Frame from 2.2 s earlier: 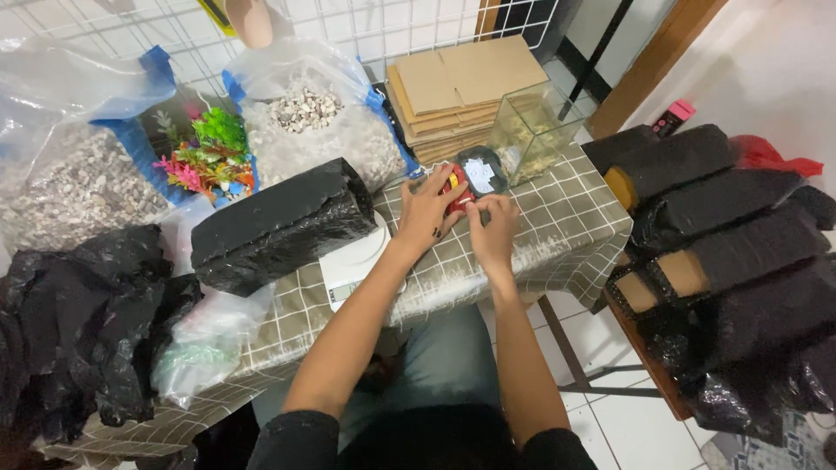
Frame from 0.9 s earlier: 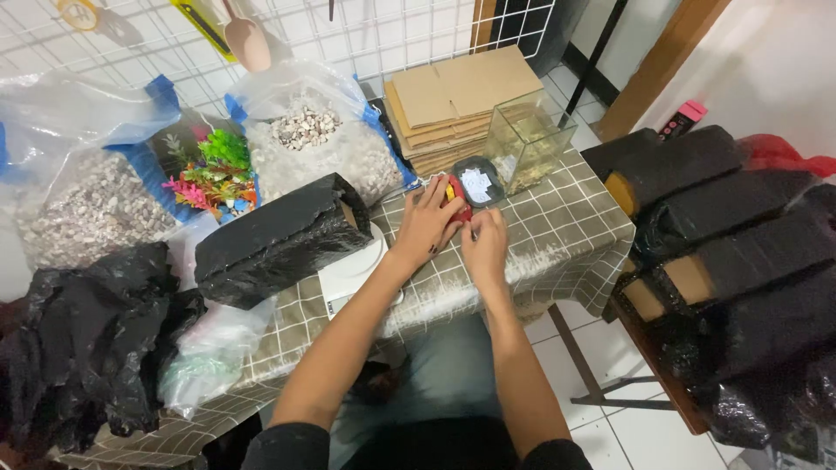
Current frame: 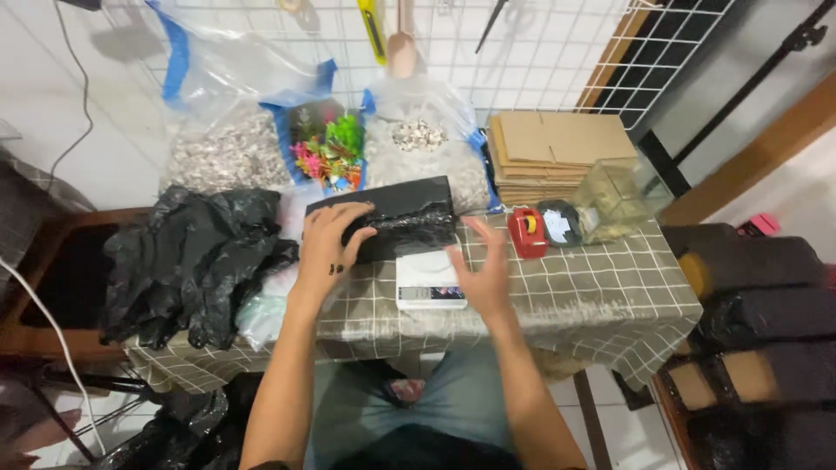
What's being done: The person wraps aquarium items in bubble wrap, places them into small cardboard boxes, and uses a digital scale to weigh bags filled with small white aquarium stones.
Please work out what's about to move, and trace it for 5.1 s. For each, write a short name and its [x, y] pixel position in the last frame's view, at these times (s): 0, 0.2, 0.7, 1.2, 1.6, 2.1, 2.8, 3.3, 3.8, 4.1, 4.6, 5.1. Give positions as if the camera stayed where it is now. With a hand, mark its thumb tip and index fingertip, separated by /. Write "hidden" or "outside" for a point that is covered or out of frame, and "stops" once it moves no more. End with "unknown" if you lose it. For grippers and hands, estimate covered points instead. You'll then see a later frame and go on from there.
black plastic-wrapped box: [384, 219] [379, 220] [391, 207] [436, 210] [438, 211] [438, 212] [438, 213] [437, 210] [437, 209] [437, 215] [463, 222] [522, 262]
left hand: [378, 231]/[374, 209] [376, 228]/[372, 224] [391, 229]/[388, 230] [443, 233]/[443, 233] [441, 239]/[447, 232] [440, 236]/[440, 231] [429, 240]/[440, 230] [429, 238]/[441, 230] [388, 233]/[379, 206] [375, 219]/[356, 203] [378, 241]/[378, 227] [464, 258]/[459, 240]
right hand: [449, 246]/[473, 217] [402, 238]/[425, 204] [417, 225]/[428, 196] [466, 238]/[472, 235] [453, 237]/[451, 235] [447, 234]/[444, 237] [447, 237]/[444, 248] [445, 243]/[450, 251] [458, 239]/[457, 248] [490, 231]/[522, 220] [530, 228]/[533, 217] [620, 263]/[634, 258]

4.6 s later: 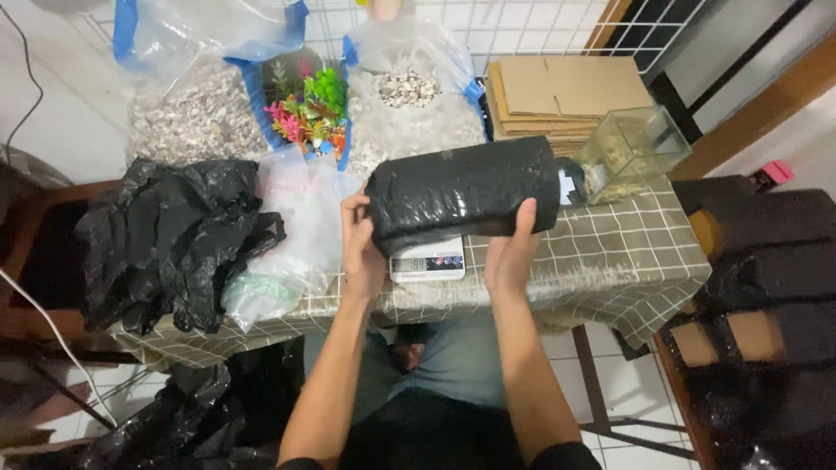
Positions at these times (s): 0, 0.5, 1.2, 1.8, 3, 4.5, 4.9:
black plastic-wrapped box: [461, 193] [535, 236] [692, 222] [800, 153] [779, 159] hidden hidden
left hand: [368, 221]/[368, 204] [462, 236]/[456, 215] [649, 233]/[596, 204] [782, 202]/[757, 166] [736, 177]/[743, 168] [343, 213]/[348, 198] [304, 215]/[312, 203]
right hand: [534, 201]/[537, 187] [634, 238]/[648, 230] [654, 265]/[712, 272] [758, 223]/[781, 211] [717, 204]/[746, 187] [416, 205]/[412, 197] [319, 263]/[324, 244]

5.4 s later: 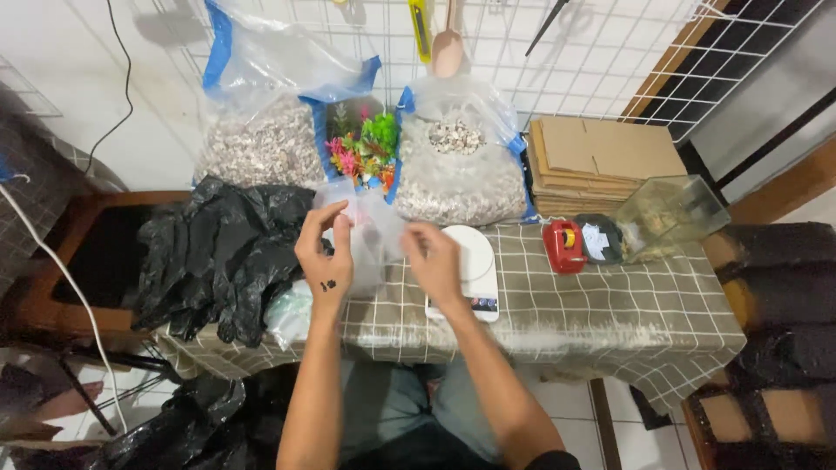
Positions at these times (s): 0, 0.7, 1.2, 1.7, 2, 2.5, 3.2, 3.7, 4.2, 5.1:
small clear plastic bag: [370, 235] [458, 123] [452, 151] [453, 146] [454, 143] [449, 143] [455, 146] [451, 144] [453, 145] [454, 158]
left hand: [338, 213]/[347, 203] [450, 154]/[448, 155] [457, 164]/[451, 168] [457, 157]/[455, 163] [450, 153]/[447, 151] [432, 154]/[437, 151] [443, 160]/[440, 151] [443, 156]/[446, 148] [442, 158]/[445, 146] [433, 153]/[425, 139]
right hand: [405, 234]/[401, 230] [463, 159]/[470, 148] [459, 166]/[479, 153] [461, 165]/[465, 164] [456, 167]/[464, 157] [452, 169]/[457, 170] [470, 165]/[477, 157] [453, 173]/[458, 165] [451, 170]/[456, 163] [451, 168]/[461, 152]

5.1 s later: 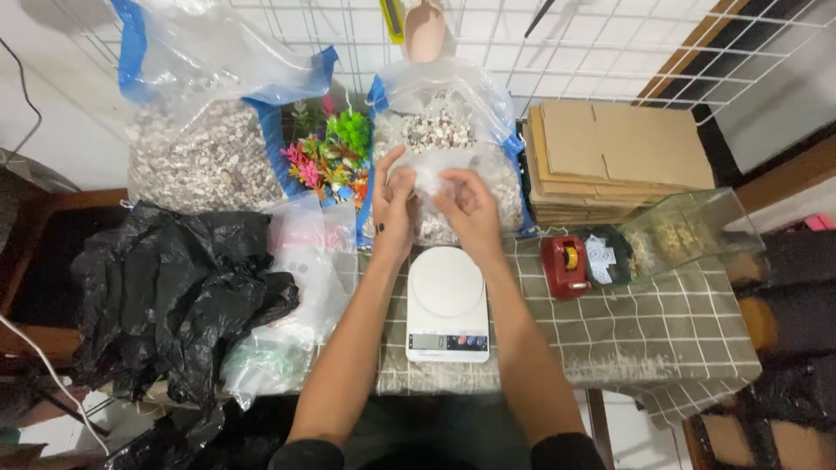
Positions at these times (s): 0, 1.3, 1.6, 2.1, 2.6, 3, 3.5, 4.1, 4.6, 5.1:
small clear plastic bag: [436, 176] [448, 199] [446, 191] [447, 202] [445, 195] [452, 189] [449, 177] [427, 153] [435, 154] [406, 141]
left hand: [411, 170]/[402, 150] [450, 215]/[456, 177] [429, 195]/[434, 173] [447, 211]/[447, 179] [421, 196]/[420, 196] [438, 195]/[441, 208] [439, 190]/[446, 180] [418, 159]/[428, 152] [423, 155]/[433, 143] [392, 144]/[405, 141]
right hand: [433, 192]/[444, 171] [466, 182]/[461, 177] [458, 190]/[465, 176] [465, 181]/[462, 180] [441, 198]/[466, 180] [470, 187]/[458, 189] [450, 190]/[455, 178] [421, 161]/[420, 137] [437, 162]/[435, 139] [438, 72]/[442, 53]

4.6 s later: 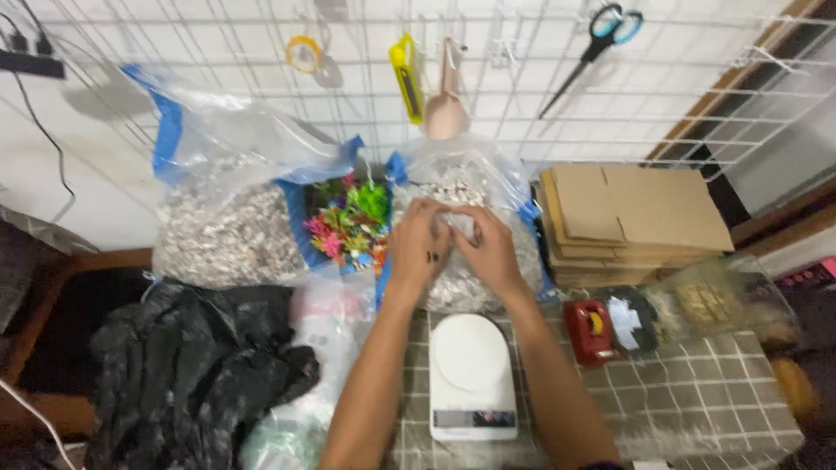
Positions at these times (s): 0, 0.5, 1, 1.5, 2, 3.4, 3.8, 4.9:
small clear plastic bag: [453, 225] [424, 212] [427, 216] [421, 216] [425, 211] [428, 222] stops
pale pink plastic scoop: [445, 111] [445, 111] [434, 99] [475, 168] [489, 206] [448, 203] [479, 195] [489, 206]
left hand: [441, 227]/[451, 215] [410, 215]/[422, 211] [421, 228]/[426, 199] [420, 223]/[415, 210] [431, 221]/[423, 218] [420, 203]/[422, 202] [418, 201]/[419, 203] [412, 205]/[418, 199]
right hand: [454, 231]/[452, 210] [456, 154]/[460, 138] [437, 85]/[463, 58] [483, 165]/[495, 153] [511, 190]/[525, 185] [471, 194]/[482, 185] [493, 191]/[500, 192] [510, 204]/[511, 207]

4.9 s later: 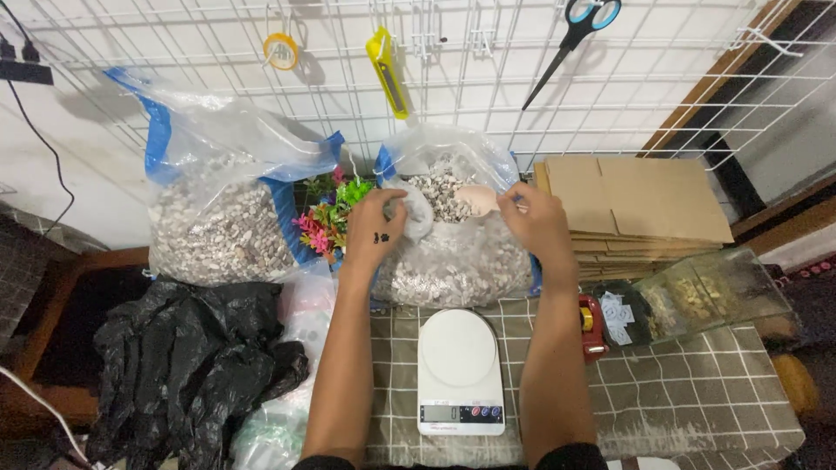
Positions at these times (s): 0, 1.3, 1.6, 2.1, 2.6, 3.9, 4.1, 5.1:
pale pink plastic scoop: [479, 198] [486, 200] [485, 191] [472, 195] [464, 193] [467, 195] [475, 187] [446, 184]
right hand: [497, 197]/[498, 200] [498, 198]/[508, 193] [495, 187]/[501, 191] [477, 193]/[482, 200] [475, 191]/[475, 189] [486, 188]/[486, 198] [495, 180]/[495, 191] [461, 193]/[459, 184]

